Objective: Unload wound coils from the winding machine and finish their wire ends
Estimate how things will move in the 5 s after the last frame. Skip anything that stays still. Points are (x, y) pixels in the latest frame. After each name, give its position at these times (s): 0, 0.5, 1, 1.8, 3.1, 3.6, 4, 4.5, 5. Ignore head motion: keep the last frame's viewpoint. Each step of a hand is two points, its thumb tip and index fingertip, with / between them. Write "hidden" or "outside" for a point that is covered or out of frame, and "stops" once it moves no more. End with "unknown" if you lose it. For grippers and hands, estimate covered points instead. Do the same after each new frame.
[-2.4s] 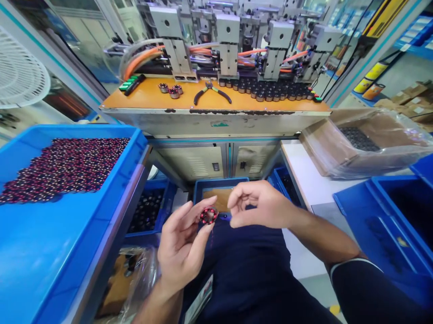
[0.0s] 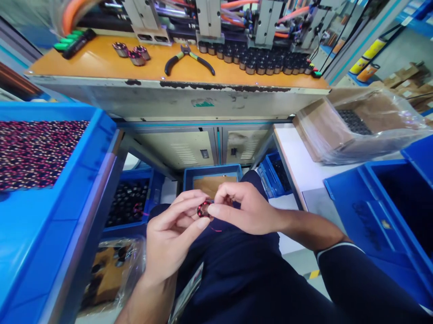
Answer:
red wire-wound stator coil: (204, 210) (212, 212) (222, 225) (214, 223) (204, 229) (204, 235) (205, 225) (208, 211) (213, 238)
left hand: (209, 219)/(202, 200) (213, 220)/(210, 202) (219, 233)/(222, 213) (211, 233)/(211, 214) (208, 249)/(209, 217) (202, 256)/(213, 225) (213, 238)/(208, 213) (209, 224)/(206, 206) (192, 250)/(218, 222)
right hand: (204, 217)/(221, 213) (213, 209)/(225, 208) (217, 211)/(217, 202) (216, 216)/(221, 215) (226, 226)/(224, 221) (222, 231)/(220, 234) (215, 222)/(213, 224) (219, 211)/(219, 215) (225, 235)/(225, 244)

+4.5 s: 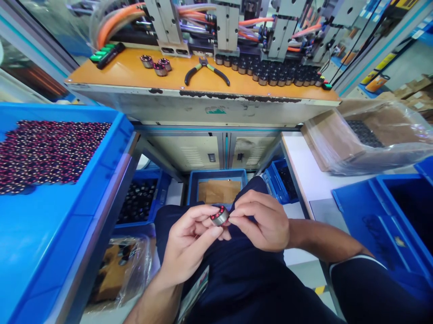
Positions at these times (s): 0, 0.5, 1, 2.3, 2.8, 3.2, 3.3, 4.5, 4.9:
red wire-wound stator coil: (220, 216) (225, 243) (218, 234) (217, 225) (222, 218) (222, 218) (221, 215) (228, 210) (228, 212)
left hand: (220, 229)/(219, 211) (208, 254)/(229, 228) (214, 279)/(202, 253) (212, 262)/(203, 241) (220, 230)/(219, 221) (226, 227)/(208, 216) (224, 225)/(209, 210) (228, 220)/(227, 199) (227, 222)/(227, 207)
right hand: (231, 217)/(230, 221) (238, 241)/(237, 250) (238, 224)/(233, 231) (241, 220)/(235, 226) (236, 220)/(234, 225) (236, 216)/(238, 221) (235, 214)/(238, 221) (234, 217)/(230, 212) (238, 215)/(237, 219)

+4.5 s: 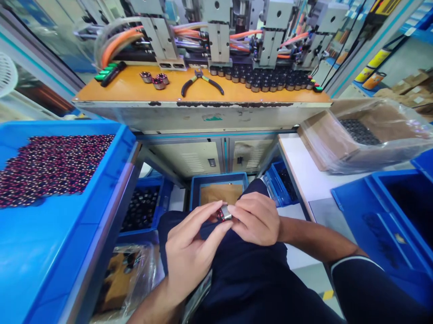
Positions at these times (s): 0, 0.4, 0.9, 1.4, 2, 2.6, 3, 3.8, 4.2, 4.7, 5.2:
red wire-wound stator coil: (225, 212) (225, 214) (221, 211) (216, 218) (211, 215) (154, 220) (133, 229) (186, 213) (187, 217) (187, 216) (191, 220)
black and green cutting pliers: (201, 80) (201, 80) (201, 80) (201, 80) (201, 80) (201, 80) (200, 81) (232, 230) (225, 230) (225, 231) (233, 221)
left hand: (226, 223)/(223, 202) (225, 225)/(223, 210) (220, 222)/(223, 210) (217, 227)/(216, 216) (209, 227)/(209, 221) (159, 226)/(152, 222) (140, 235)/(125, 231) (190, 221)/(186, 214) (191, 226)/(187, 219) (190, 226)/(187, 218) (195, 229)/(177, 229)
right hand: (231, 219)/(226, 214) (234, 217)/(233, 220) (224, 229)/(227, 224) (217, 210)/(223, 217) (215, 208)/(222, 215) (202, 80)/(209, 74) (191, 97)/(198, 82) (246, 260)/(218, 221) (241, 257)/(209, 222) (239, 255)/(206, 226) (244, 245)/(216, 218)

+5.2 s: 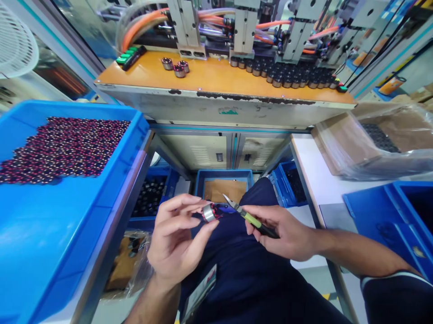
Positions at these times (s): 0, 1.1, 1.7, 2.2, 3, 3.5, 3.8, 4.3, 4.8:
red wire-wound stator coil: (210, 212) (213, 212) (215, 212) (190, 211) (184, 204) (175, 197) (57, 211) (48, 184) (36, 186)
black and green cutting pliers: (249, 217) (248, 227) (248, 226) (249, 211) (232, 59) (224, 70) (225, 72) stops
left hand: (212, 221)/(201, 219) (216, 225)/(189, 219) (216, 224)/(194, 215) (183, 217)/(184, 191) (179, 207)/(183, 196) (182, 202)/(177, 192) (77, 204)/(67, 203) (61, 176)/(53, 178) (56, 177)/(43, 179)
right hand: (259, 242)/(232, 213) (261, 256)/(228, 219) (262, 250)/(229, 223) (258, 238)/(235, 207) (234, 76)/(232, 68) (225, 75)/(229, 78) (226, 77)/(231, 71) (226, 77)/(231, 73) (225, 77)/(230, 77)

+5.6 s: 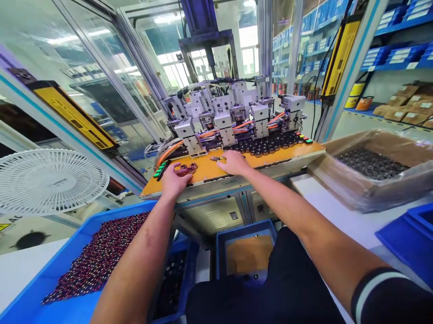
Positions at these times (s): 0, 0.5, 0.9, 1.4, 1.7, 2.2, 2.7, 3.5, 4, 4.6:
red wire-wound stator coil: (183, 171) (177, 176) (187, 252) (224, 311) (232, 315) (231, 308) (241, 306) (250, 306) (249, 305) (263, 316)
left hand: (193, 173)/(183, 163) (191, 173)/(170, 163) (199, 256)/(162, 235) (232, 314)/(181, 301) (236, 318)/(193, 306) (239, 313)/(200, 290) (244, 317)/(218, 282) (255, 319)/(244, 286) (253, 318)/(247, 294) outside/(263, 299)
right hand: (217, 162)/(223, 160) (221, 154)/(222, 149) (219, 178)/(211, 170) outside outside/(253, 316) (246, 304)/(258, 303) (249, 299)/(257, 301) (244, 306)/(259, 298) (252, 316)/(264, 307) (238, 300)/(244, 298)

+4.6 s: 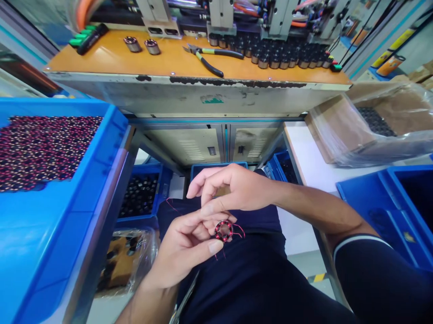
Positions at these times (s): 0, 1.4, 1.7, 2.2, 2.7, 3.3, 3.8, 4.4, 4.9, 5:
red wire-wound stator coil: (224, 230) (208, 240) (206, 244) (213, 247) (213, 241) (218, 221) (225, 233) (226, 233) (223, 221) (224, 226)
left hand: (223, 242)/(227, 218) (213, 258)/(211, 223) (217, 263)/(213, 233) (214, 275)/(220, 238) (223, 261)/(221, 227) (219, 234)/(215, 217) (219, 233)/(233, 230) (212, 231)/(237, 228) (185, 244)/(203, 209) (195, 228)/(232, 219)
right hand: (198, 217)/(206, 216) (220, 238)/(228, 242) (230, 255)/(236, 258) (224, 249)/(224, 238) (224, 243)/(224, 237) (230, 220)/(230, 223) (235, 238)/(234, 236) (234, 241)/(233, 236) (234, 219)/(234, 221) (236, 227)/(234, 228)

